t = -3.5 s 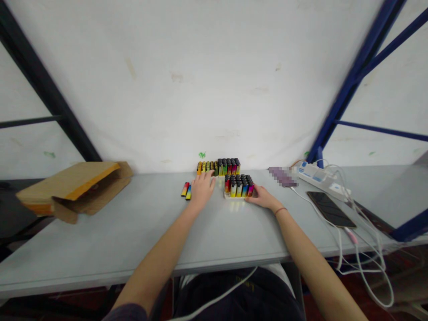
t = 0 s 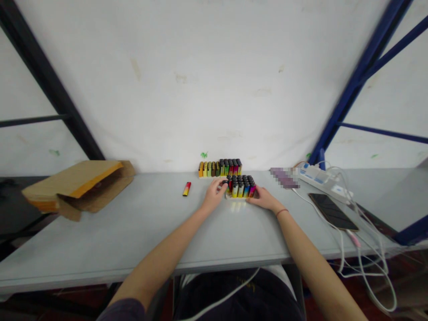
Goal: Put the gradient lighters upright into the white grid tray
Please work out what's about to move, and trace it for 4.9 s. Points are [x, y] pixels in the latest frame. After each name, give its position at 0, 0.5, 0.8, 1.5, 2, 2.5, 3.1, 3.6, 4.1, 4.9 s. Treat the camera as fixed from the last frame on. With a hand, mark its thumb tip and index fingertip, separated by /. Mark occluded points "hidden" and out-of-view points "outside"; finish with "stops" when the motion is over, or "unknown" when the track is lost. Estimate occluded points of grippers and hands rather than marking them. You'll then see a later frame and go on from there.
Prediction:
red-yellow gradient lighter: [187, 189] [187, 189] [187, 189] [198, 181] [212, 186] [207, 184] [206, 184] [219, 185] [227, 189] [230, 190]
left hand: [226, 184]/[228, 182] [226, 186]/[230, 182] [219, 181]/[219, 173] [202, 182]/[200, 183] [210, 176]/[213, 187] [204, 176]/[208, 185] [202, 175]/[208, 184] [221, 182]/[223, 181] [229, 190]/[230, 186] [226, 188]/[231, 186]

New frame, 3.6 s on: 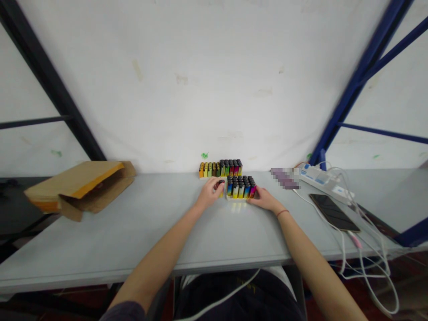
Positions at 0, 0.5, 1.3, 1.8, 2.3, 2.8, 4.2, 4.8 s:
white grid tray: [242, 193] [242, 193] [242, 193] [243, 193] [259, 183] [253, 173] stops
red-yellow gradient lighter: [219, 185] [227, 189] [230, 191] [230, 191] [248, 179] [245, 172] stops
left hand: [222, 183]/[223, 181] [230, 191]/[231, 186] [227, 188]/[231, 187] [224, 187]/[226, 180] [221, 193]/[223, 194] [220, 195]/[223, 194] [227, 199]/[228, 192] unknown
right hand: [247, 200]/[248, 190] [247, 200]/[248, 190] [246, 200]/[248, 189] [244, 201]/[249, 185] [261, 190]/[267, 183] [255, 179]/[262, 175] [237, 194]/[238, 188] [244, 186]/[246, 179]

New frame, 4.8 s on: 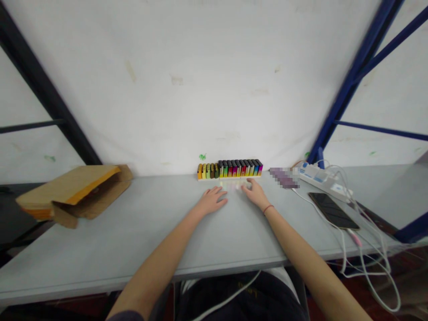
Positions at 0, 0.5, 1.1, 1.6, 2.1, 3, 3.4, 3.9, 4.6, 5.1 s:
white grid tray: [251, 172] [251, 173] [254, 177] [247, 199] [239, 200] stops
red-yellow gradient lighter: [243, 170] [243, 171] [244, 170] [233, 195] hidden hidden hidden hidden hidden hidden
bunch of gradient lighters (red, blue, green): hidden hidden hidden hidden [223, 191] [221, 190] [221, 190] [215, 188] [190, 177] [191, 178]
right hand: [243, 187]/[245, 180] [258, 176]/[263, 169] [254, 185]/[261, 177] [253, 208]/[252, 192] [245, 209]/[243, 192] stops

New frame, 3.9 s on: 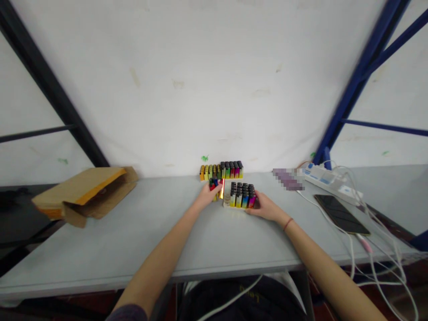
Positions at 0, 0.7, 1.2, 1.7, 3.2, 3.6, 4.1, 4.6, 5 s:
bunch of gradient lighters (red, blue, green): [217, 189] [193, 178] [193, 179] [193, 179] [194, 178] [190, 178] stops
bunch of gradient lighters (silver, purple, blue): hidden hidden hidden hidden [233, 194] [233, 194] [230, 190] [228, 191] [216, 183]
left hand: [221, 185]/[218, 182] [197, 176]/[188, 177] [191, 177]/[187, 174] [194, 183]/[192, 175] [199, 178]/[200, 174] [238, 207]/[238, 183] [237, 201]/[234, 185] [235, 193]/[232, 187] [221, 183]/[218, 179]

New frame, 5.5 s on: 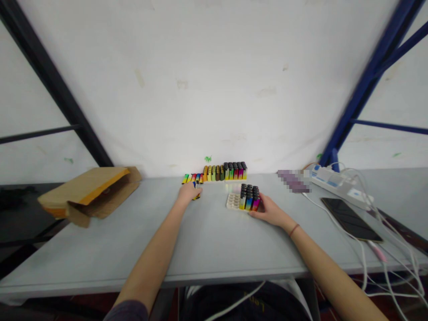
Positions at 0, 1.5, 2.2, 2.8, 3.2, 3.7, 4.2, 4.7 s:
left hand: [201, 188]/[195, 188] [201, 201]/[203, 189] [202, 196]/[201, 186] [201, 194]/[197, 185] [192, 195]/[191, 191] [238, 206]/[236, 180] [244, 203]/[245, 189] [245, 197]/[243, 186]

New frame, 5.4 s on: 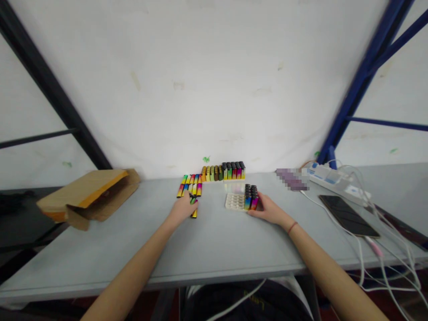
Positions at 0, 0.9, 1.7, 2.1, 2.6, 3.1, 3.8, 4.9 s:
bunch of gradient lighters (blue, green): [247, 198] [247, 198] [247, 198] [247, 198] [247, 198] [246, 193] [244, 192] [192, 173]
left hand: [196, 201]/[191, 196] [187, 211]/[186, 204] [199, 213]/[199, 202] [198, 212]/[200, 202] [224, 208]/[222, 187] [254, 204]/[251, 187] [247, 196]/[245, 187] [199, 174]/[195, 175]

